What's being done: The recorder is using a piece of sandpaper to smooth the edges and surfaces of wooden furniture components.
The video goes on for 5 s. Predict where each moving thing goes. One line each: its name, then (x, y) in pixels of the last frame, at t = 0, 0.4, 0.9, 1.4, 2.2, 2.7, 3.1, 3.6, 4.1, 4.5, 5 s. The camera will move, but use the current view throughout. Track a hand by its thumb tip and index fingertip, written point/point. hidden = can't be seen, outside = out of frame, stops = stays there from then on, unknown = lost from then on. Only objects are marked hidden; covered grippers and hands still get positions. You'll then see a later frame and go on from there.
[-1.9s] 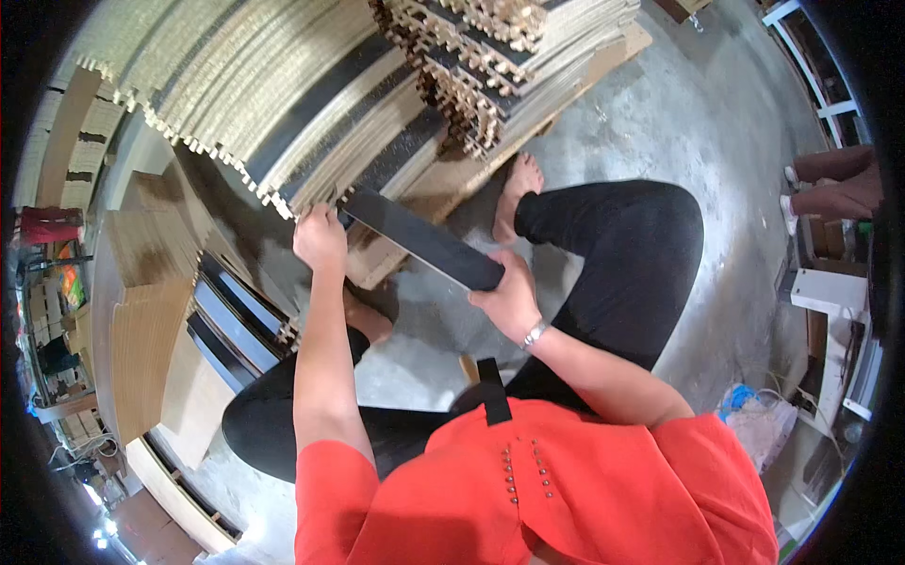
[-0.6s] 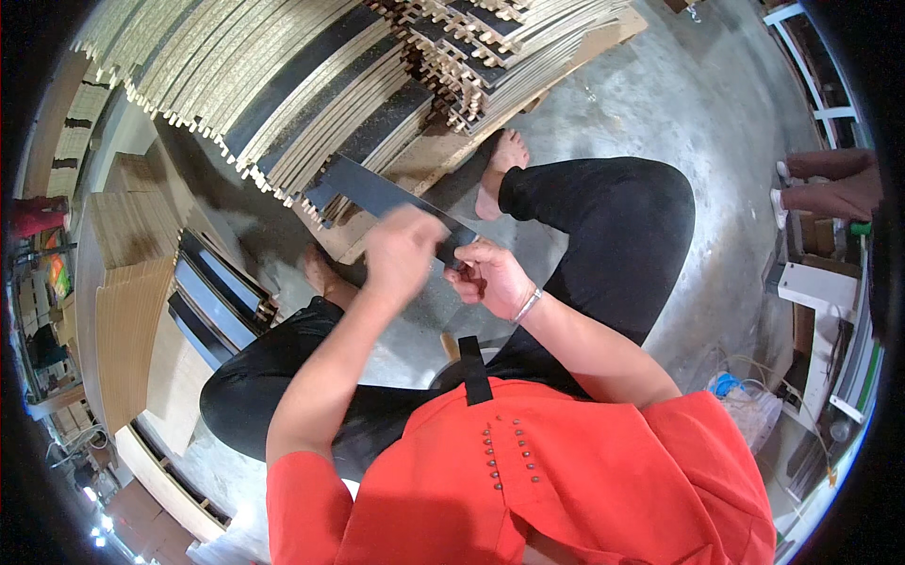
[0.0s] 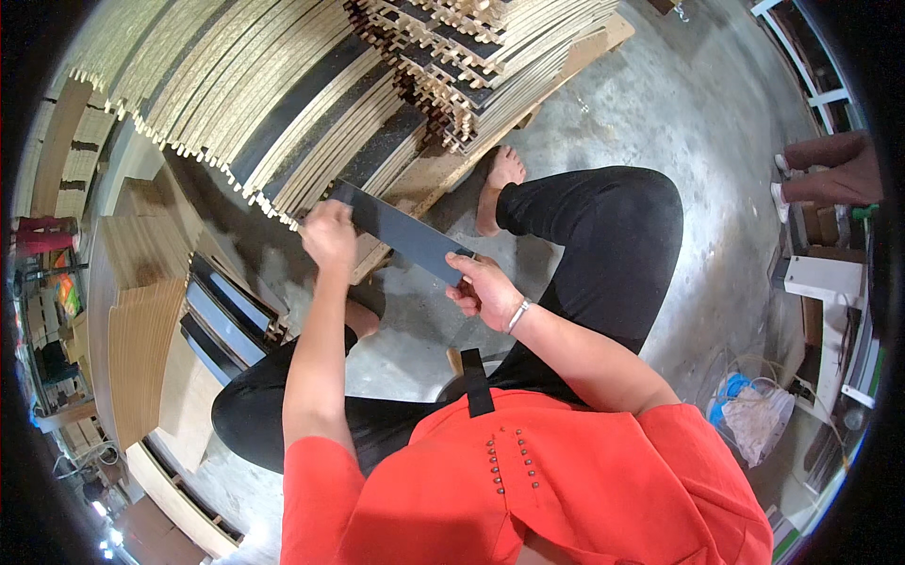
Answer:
small metal scraper blade: (337, 198) (334, 193) (397, 202) (234, 223) (345, 310) (330, 265) (360, 260) (379, 279) (404, 295) (324, 272) (368, 253)
black wooden slat with dowels: (403, 233) (403, 230) (397, 214) (437, 217) (421, 211) (421, 213) (439, 216) (442, 209) (444, 215) (710, 221) (648, 277)
left hand: (346, 213)/(344, 214) (329, 208)/(328, 209) (389, 222)/(386, 222) (241, 237)/(245, 235) (327, 323)/(335, 312) (327, 292)/(329, 287) (342, 284)/(341, 291) (378, 303)/(369, 306) (397, 311)/(390, 303) (327, 289)/(336, 278) (363, 267)/(373, 267)
right hand: (447, 263)/(451, 270) (446, 257)/(454, 264) (444, 296)/(460, 255) (477, 289)/(495, 255) (407, 192)/(390, 202) (420, 189)/(406, 191) (435, 194)/(423, 192) (444, 187)/(428, 182) (448, 190)/(433, 188) (703, 239)/(685, 209) (638, 302)/(662, 296)

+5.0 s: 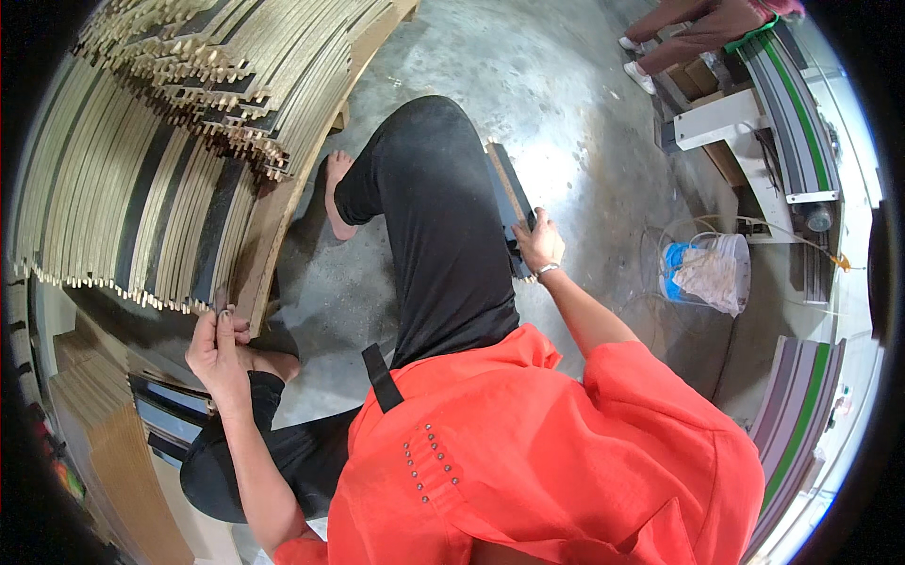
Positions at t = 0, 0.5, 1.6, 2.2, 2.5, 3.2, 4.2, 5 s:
small metal scraper blade: (222, 301) (239, 298) (239, 306) (194, 300) (220, 285) (238, 267) (247, 254) (309, 245)
black wooden slat with dowels: hidden hidden (162, 222) (248, 256) (256, 268) (246, 268) (259, 265) (252, 256)
left hand: (222, 314)/(232, 311) (241, 314)/(246, 313) (239, 324)/(240, 322) (202, 313)/(207, 306) (228, 296)/(230, 293) (248, 278)/(246, 268) (235, 269)/(237, 263) (289, 260)/(291, 257)
right hand: (515, 228)/(538, 211) (491, 71)/(498, 57) (214, 175)/(196, 146) (304, 261)/(301, 224) (319, 281)/(304, 242) (300, 280)/(299, 238) (313, 277)/(315, 237) (309, 267)/(304, 220)

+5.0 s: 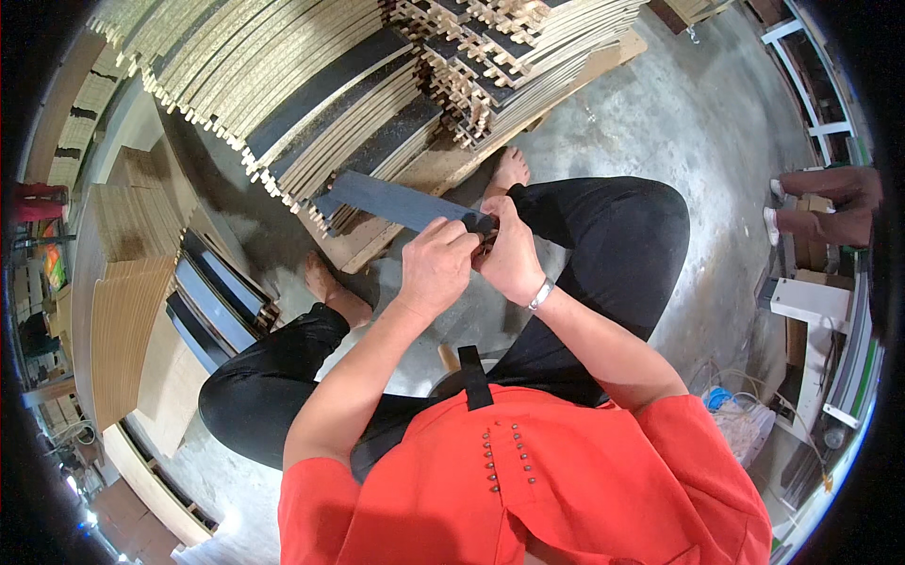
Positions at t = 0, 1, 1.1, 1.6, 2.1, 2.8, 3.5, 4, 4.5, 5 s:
small metal scraper blade: (484, 236) (439, 215) (448, 209) (456, 206) (415, 214) (394, 232) (400, 236) (400, 249) (338, 256) (395, 235)
black wooden slat with dowels: (413, 208) (411, 200) (409, 202) (409, 201) (417, 201) (402, 211) (402, 226) (400, 228) (395, 238) (397, 240)
left hand: (454, 237)/(459, 236) (433, 234)/(434, 230) (432, 220)/(431, 214) (445, 219)/(442, 212) (419, 226)/(422, 225) (396, 237)/(408, 236) (402, 243)/(416, 245) (402, 256)/(414, 257) (331, 250)/(342, 241) (375, 244)/(374, 236)
right hand: (466, 253)/(486, 208) (464, 246)/(484, 204) (462, 245)/(482, 202) (460, 241)/(478, 192) (459, 237)/(480, 190) (468, 202)/(470, 205) (489, 229)/(471, 233) (451, 268)/(459, 243) (445, 296)/(461, 258) (452, 298)/(465, 259)

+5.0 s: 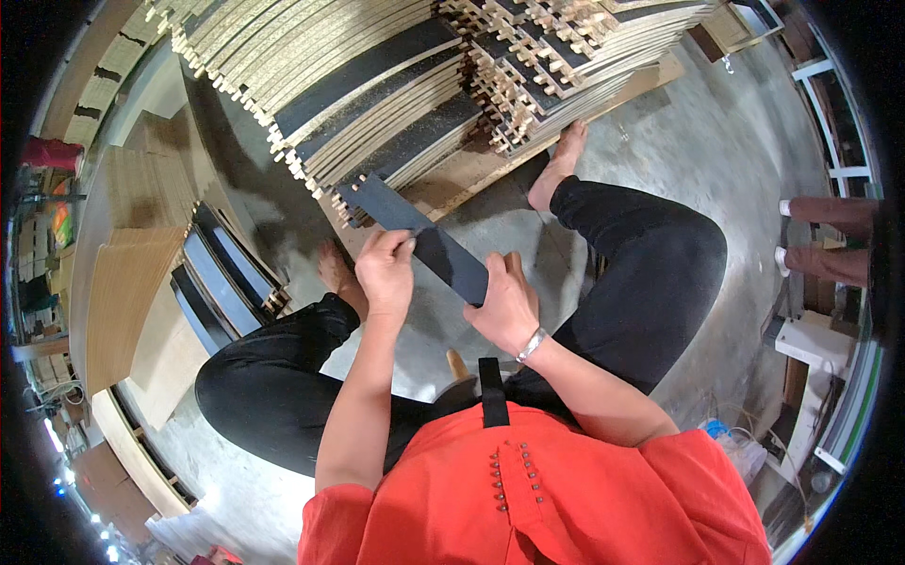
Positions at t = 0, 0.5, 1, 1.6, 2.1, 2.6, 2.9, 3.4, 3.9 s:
small metal scraper blade: (420, 234) hidden hidden hidden hidden hidden (427, 251) (383, 253) (381, 262)
black wooden slat with dowels: (423, 240) (450, 226) (453, 234) (463, 236) (478, 240) (478, 244) (477, 254) (806, 334) (654, 329)
left hand: (398, 242)/(398, 234) (369, 217)/(369, 210) (386, 201)/(385, 199) (458, 254)/(459, 255) (459, 245)/(455, 246) (440, 259)/(437, 260) (423, 272)/(420, 272) (380, 257)/(381, 253) (379, 261)/(379, 260)
right hand: (473, 306)/(491, 268) (486, 276)/(468, 290) (496, 276)/(467, 290) (536, 243)/(478, 252) (538, 241)/(483, 253) (519, 245)/(485, 259) (483, 272)/(472, 258) (737, 359)/(744, 332) (627, 369)/(633, 365)

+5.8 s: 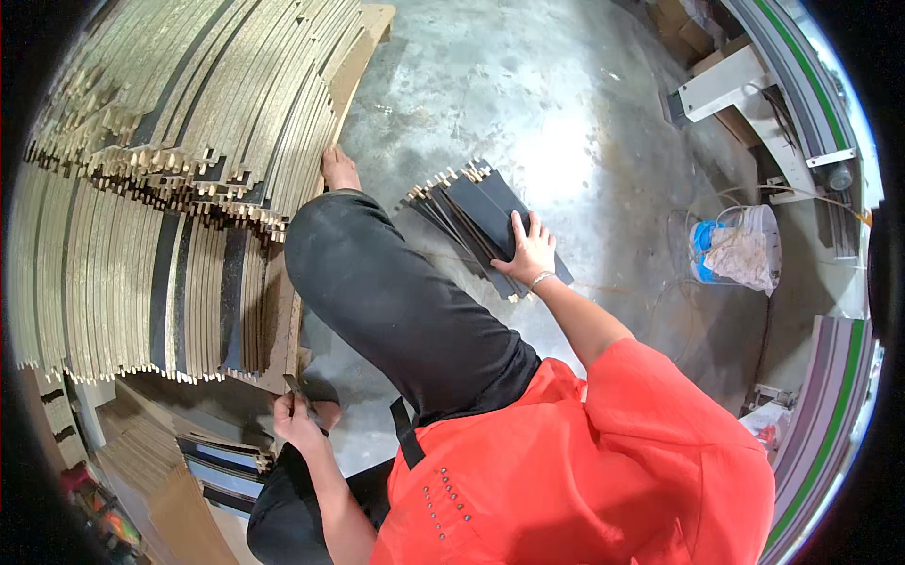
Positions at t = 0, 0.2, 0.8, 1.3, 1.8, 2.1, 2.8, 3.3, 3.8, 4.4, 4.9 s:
small metal scraper blade: (294, 387) (290, 382) (296, 366) (290, 349) (290, 346) (293, 338) (231, 385) (247, 397) (237, 386) hidden hidden
black wooden slat with dowels: hidden hidden (42, 292) (42, 292) (42, 292) (40, 295) (190, 324) (249, 341) (237, 334) stops
left hand: (300, 396)/(298, 394) (299, 385)/(300, 385) (307, 372)/(307, 374) (299, 363)/(298, 363) (301, 358)/(300, 357) (302, 353)/(302, 351) (237, 393)/(240, 393) (248, 397)/(248, 397) (242, 388)/(241, 388) (210, 330)/(208, 330) (261, 337)/(263, 337)
right hand: (496, 266)/(517, 214) (489, 251)/(512, 204) outside (108, 166)/(129, 168) (64, 214)/(47, 206) (68, 199)/(49, 196) (265, 320)/(260, 283) (315, 358)/(307, 318) (299, 351)/(290, 309) (291, 303)/(294, 322) (313, 357)/(287, 332)

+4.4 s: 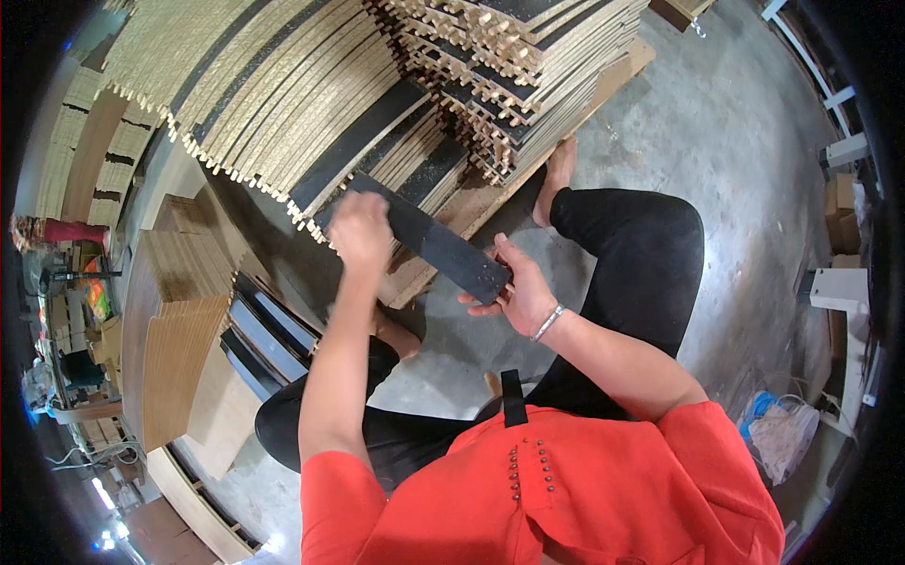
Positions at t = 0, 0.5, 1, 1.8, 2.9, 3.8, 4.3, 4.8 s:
small metal scraper blade: hidden hidden hidden hidden hidden (397, 262) (438, 266) (389, 231)
black wooden slat with dowels: (430, 240) (425, 236) (425, 231) (430, 235) (426, 244) (414, 243) (420, 332) (736, 261)
left hand: (384, 210)/(381, 209) (449, 253)/(451, 254) (461, 276)/(463, 276) (379, 202)/(378, 202) (378, 211)/(376, 216) (393, 279)/(394, 278) (436, 283)/(436, 282) (383, 265)/(390, 257)
right hand: (496, 244)/(482, 261) (488, 302)/(472, 265) (493, 304)/(475, 254) (479, 300)/(475, 259) (494, 268)/(482, 296) (512, 264)/(494, 309) (503, 326)/(464, 332) (748, 266)/(719, 239)

